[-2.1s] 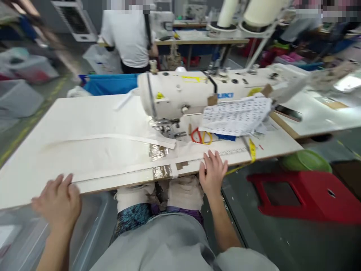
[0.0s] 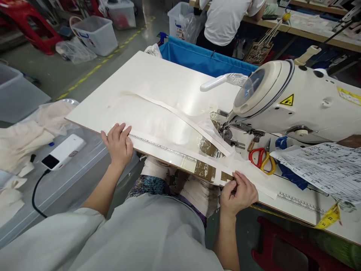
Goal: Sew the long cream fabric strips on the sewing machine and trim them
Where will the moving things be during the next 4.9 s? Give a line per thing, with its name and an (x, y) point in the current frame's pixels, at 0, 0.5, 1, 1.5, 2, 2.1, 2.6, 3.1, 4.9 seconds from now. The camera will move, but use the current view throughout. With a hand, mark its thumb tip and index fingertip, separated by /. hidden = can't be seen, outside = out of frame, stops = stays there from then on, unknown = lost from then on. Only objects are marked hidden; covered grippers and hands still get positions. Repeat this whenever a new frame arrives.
long cream fabric strip: (183, 151) (182, 151) (180, 150) (182, 151) (179, 165) (180, 160) (182, 155) (182, 155) (165, 190)
left hand: (129, 137)/(133, 128) (128, 137)/(132, 128) (128, 137)/(132, 128) (129, 138)/(132, 129) (122, 140)/(123, 141) (124, 134)/(125, 136) (129, 129)/(130, 129) (128, 128)/(130, 128) (107, 154)/(110, 155)
right hand: (235, 180)/(234, 173) (234, 181)/(233, 174) (234, 181)/(233, 174) (232, 181)/(234, 171) (244, 191)/(245, 190) (247, 185)/(249, 186) (247, 178)/(249, 179) (248, 179)/(249, 179) (223, 216)/(223, 214)

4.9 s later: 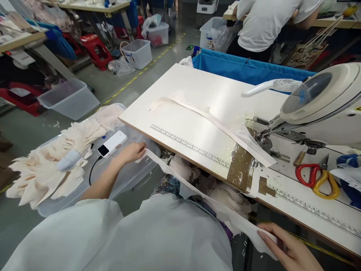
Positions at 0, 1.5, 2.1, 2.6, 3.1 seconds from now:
long cream fabric strip: hidden (221, 213) (231, 228) (219, 151) (221, 162)
left hand: (144, 149)/(145, 151) (222, 213)/(216, 219) (212, 214)/(203, 209) (164, 126)/(172, 121) (170, 145)/(171, 133)
right hand: (262, 234)/(261, 233) (223, 213)/(225, 219) (252, 240)/(252, 246) (318, 217)/(309, 201) (288, 217)/(295, 202)

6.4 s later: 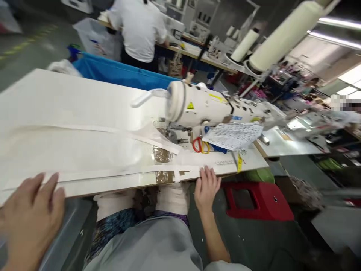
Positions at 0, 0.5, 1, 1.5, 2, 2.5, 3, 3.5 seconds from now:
long cream fabric strip: (133, 171) (147, 168) (151, 169) (145, 169) (140, 193) (152, 199) hidden hidden
long cream fabric strip: hidden hidden hidden hidden hidden hidden (169, 211) (148, 199)
right hand: (200, 179)/(201, 167) (201, 173)/(199, 163) (207, 173)/(206, 165) (195, 177)/(194, 167) (192, 189)/(189, 185) (170, 206)/(171, 206) (174, 211)/(171, 210) (206, 190)/(202, 188)

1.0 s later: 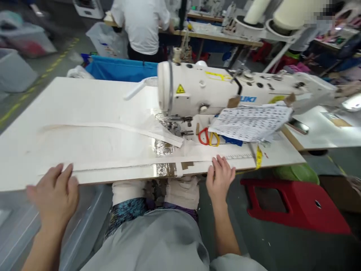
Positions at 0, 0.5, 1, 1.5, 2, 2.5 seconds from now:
long cream fabric strip: (148, 162) (141, 162) (140, 185) (156, 191) hidden hidden
long cream fabric strip: hidden hidden hidden hidden (166, 205) (141, 191)
left hand: (78, 177)/(74, 163) (88, 180)/(86, 164) (77, 199)/(84, 191) (106, 198)/(110, 189) (168, 196)/(170, 209) (89, 194)/(94, 198)
right hand: (210, 167)/(211, 158) (196, 171)/(194, 161) (194, 184)/(190, 180) (175, 199)/(176, 199) (170, 205)/(168, 203) (204, 186)/(202, 183)

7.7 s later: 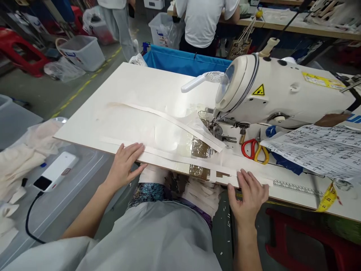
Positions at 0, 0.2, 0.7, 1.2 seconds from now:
long cream fabric strip: (183, 160) (175, 176) (178, 183) hidden
left hand: (142, 161)/(144, 149) (128, 165)/(132, 161) (137, 173)/(139, 165) (192, 195)/(192, 209)
right hand: (232, 183)/(238, 174) (233, 194)/(230, 188) (202, 197)/(203, 195) (191, 207)/(192, 207)

